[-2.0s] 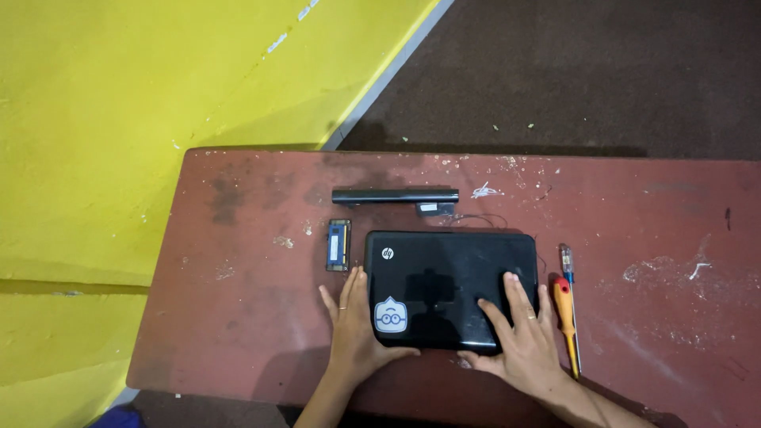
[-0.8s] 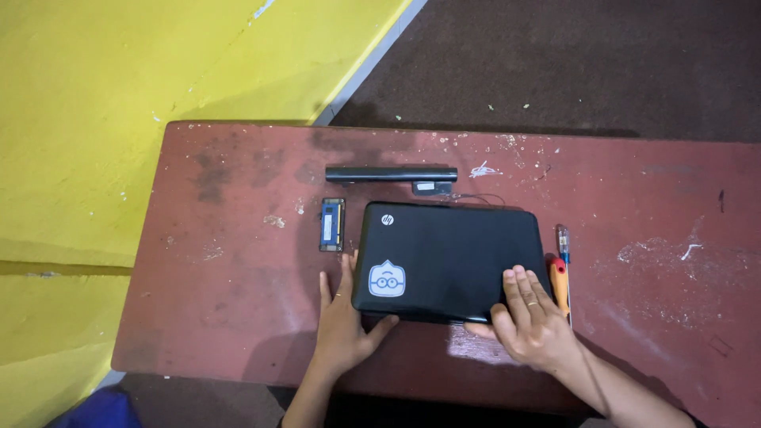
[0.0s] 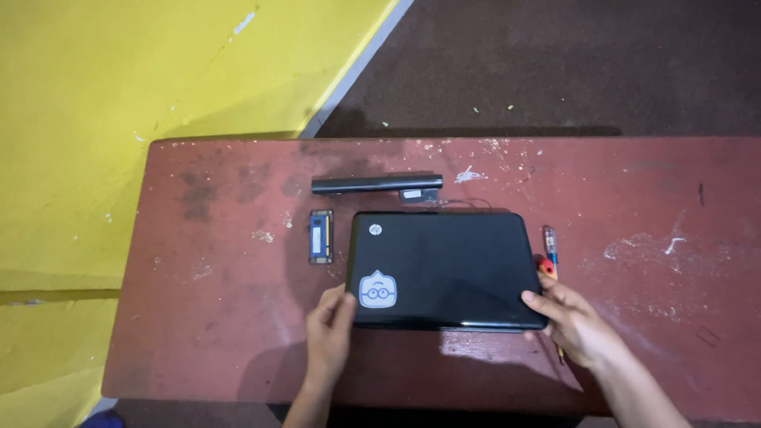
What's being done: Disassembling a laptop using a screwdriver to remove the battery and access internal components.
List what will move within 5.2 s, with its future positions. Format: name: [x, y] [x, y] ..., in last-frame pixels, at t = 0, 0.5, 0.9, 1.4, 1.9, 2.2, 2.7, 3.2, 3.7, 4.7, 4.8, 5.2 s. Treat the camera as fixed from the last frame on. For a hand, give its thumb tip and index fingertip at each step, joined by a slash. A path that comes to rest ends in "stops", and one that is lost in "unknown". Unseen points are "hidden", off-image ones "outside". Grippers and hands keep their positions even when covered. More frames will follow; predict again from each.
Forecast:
black HP laptop: [444, 271] [455, 282] [452, 282] [450, 282] [461, 273] [465, 270] [469, 269] [468, 261] [478, 242] stops
orange screwdriver with red cap: [548, 272] [548, 272] [548, 272] [567, 260] [748, 300] [635, 262] hidden hidden hidden [662, 196] [650, 189] [674, 143]
left hand: [353, 301]/[358, 286] [353, 317]/[360, 295] [351, 317]/[346, 277] [364, 305]/[349, 279] [377, 298]/[362, 273] [382, 296]/[368, 273] [384, 296]/[370, 271] [380, 285]/[371, 260] [446, 270]/[461, 232] [572, 255]/[551, 259] [575, 256]/[549, 260] [552, 255]/[574, 247]
right hand: [523, 301]/[513, 290] [523, 327]/[526, 297] [548, 320]/[528, 298] [545, 306]/[554, 269] [663, 310]/[651, 302] [581, 315]/[586, 292] [574, 312]/[610, 306] [577, 286]/[613, 304] [607, 278]/[589, 269] [582, 302]/[589, 266] [557, 326]/[599, 273] [606, 282]/[605, 258]

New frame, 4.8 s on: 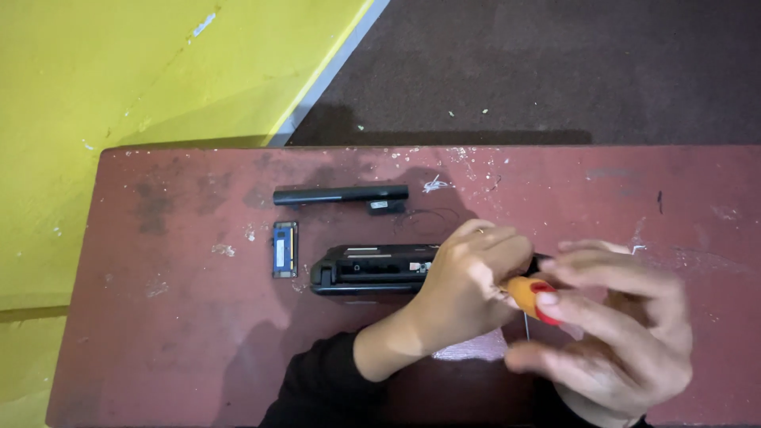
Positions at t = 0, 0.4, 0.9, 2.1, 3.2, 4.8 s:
orange screwdriver with red cap: [533, 297] [546, 274] [530, 283] [554, 256] [579, 271] [530, 261]
left hand: [534, 273]/[508, 279] [511, 273]/[532, 266] [529, 271]/[516, 251] [530, 278]/[527, 237] [477, 257]/[475, 259] [252, 245]/[261, 240]
right hand: [512, 350]/[553, 296] [561, 305]/[560, 280] [566, 303]/[543, 284] [566, 274]/[578, 231] [580, 283]/[605, 286] [561, 274]/[560, 249]

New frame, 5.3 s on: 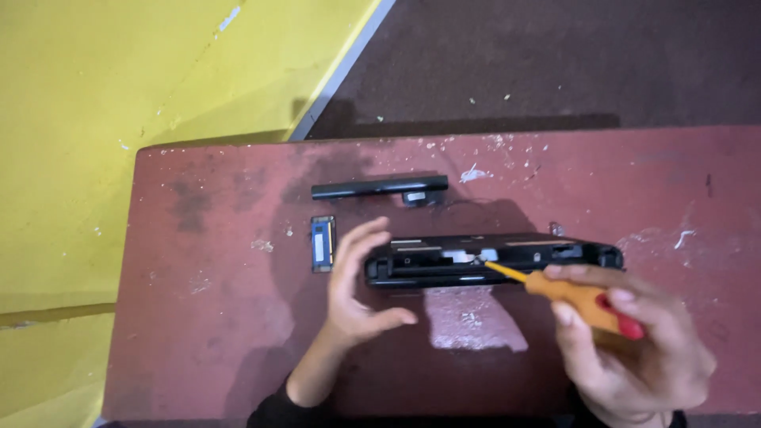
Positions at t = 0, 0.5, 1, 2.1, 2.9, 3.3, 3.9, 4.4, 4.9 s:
orange screwdriver with red cap: [574, 297] [547, 297] [542, 299] [536, 286] [520, 305] [522, 304] [542, 295] [537, 290] [535, 296]
left hand: [411, 316]/[381, 237] [422, 294]/[391, 252] [421, 292]/[394, 256] [509, 285]/[532, 261] [526, 310]/[509, 277] [521, 297]/[511, 284] [523, 296]/[519, 270] stops
right hand: [560, 300]/[608, 296] [526, 300]/[568, 299] [549, 324]/[555, 331] [567, 315]/[537, 291] [516, 341]/[509, 303] [519, 347]/[520, 299] [532, 343]/[540, 308] [529, 336]/[534, 307] [529, 341]/[531, 309]

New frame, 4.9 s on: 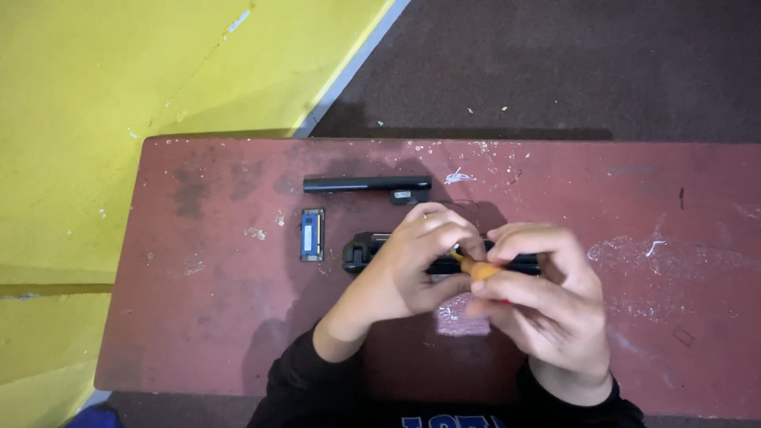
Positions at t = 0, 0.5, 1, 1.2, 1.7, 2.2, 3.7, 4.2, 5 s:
orange screwdriver with red cap: [483, 273] [478, 275] [489, 263] [490, 257] [515, 275] [532, 248] [520, 210] [481, 257] [423, 273]
left hand: [480, 277]/[476, 258] [481, 264]/[458, 265] [476, 268]/[479, 246] [465, 270]/[468, 237] [441, 244]/[443, 249] [426, 234]/[433, 246] [281, 233]/[285, 223] [401, 300]/[362, 232] [399, 288]/[363, 249]
right hand: [475, 312]/[479, 285] [460, 330]/[475, 294] [489, 299]/[488, 262] [484, 278]/[491, 275] [534, 279]/[530, 300] [555, 257]/[557, 253] [537, 208]/[556, 193] [484, 270]/[501, 247] [424, 299]/[432, 279]

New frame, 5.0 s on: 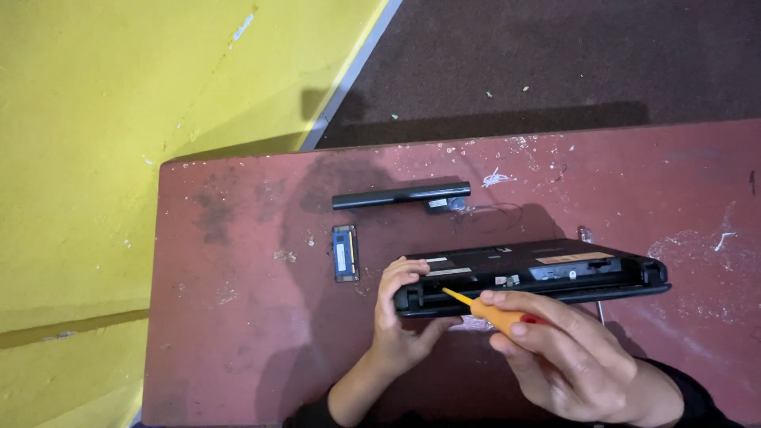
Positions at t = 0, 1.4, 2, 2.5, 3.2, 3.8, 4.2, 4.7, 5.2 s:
orange screwdriver with red cap: [499, 316] [443, 322] [456, 348] [475, 347] [472, 326] [470, 322] [468, 317] [474, 319] [480, 317]
left hand: [458, 318]/[415, 279] [439, 314]/[414, 280] [435, 320]/[426, 275] [435, 308]/[457, 313] [479, 314]/[453, 307] [473, 312]/[458, 288] [481, 327]/[482, 291] [474, 328]/[475, 289] [426, 297]/[429, 249]
right hand: [502, 344]/[515, 326] [422, 333]/[432, 329] [452, 374]/[433, 382] [482, 369]/[448, 349] [472, 351]/[451, 348] [479, 358]/[451, 336] [478, 334]/[457, 303] [482, 342]/[464, 305] [486, 333]/[471, 305]

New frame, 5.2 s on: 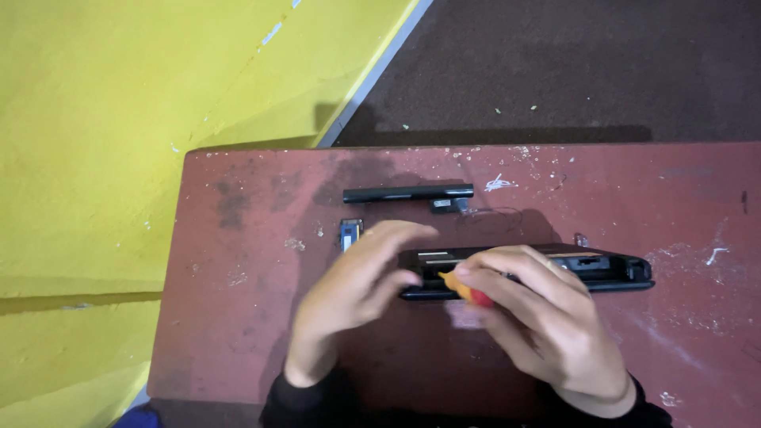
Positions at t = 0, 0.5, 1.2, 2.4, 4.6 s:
orange screwdriver with red cap: [466, 289] [454, 285] [470, 281] [531, 290] [752, 268]
left hand: [420, 278]/[425, 235] [414, 274]/[429, 260] [414, 273]/[429, 261] [375, 278]/[396, 245] [319, 244]/[323, 240]
right hand: [471, 303]/[458, 278] [481, 304]/[451, 301] [468, 303]/[456, 299] [530, 302]/[561, 320] [725, 258]/[737, 209]

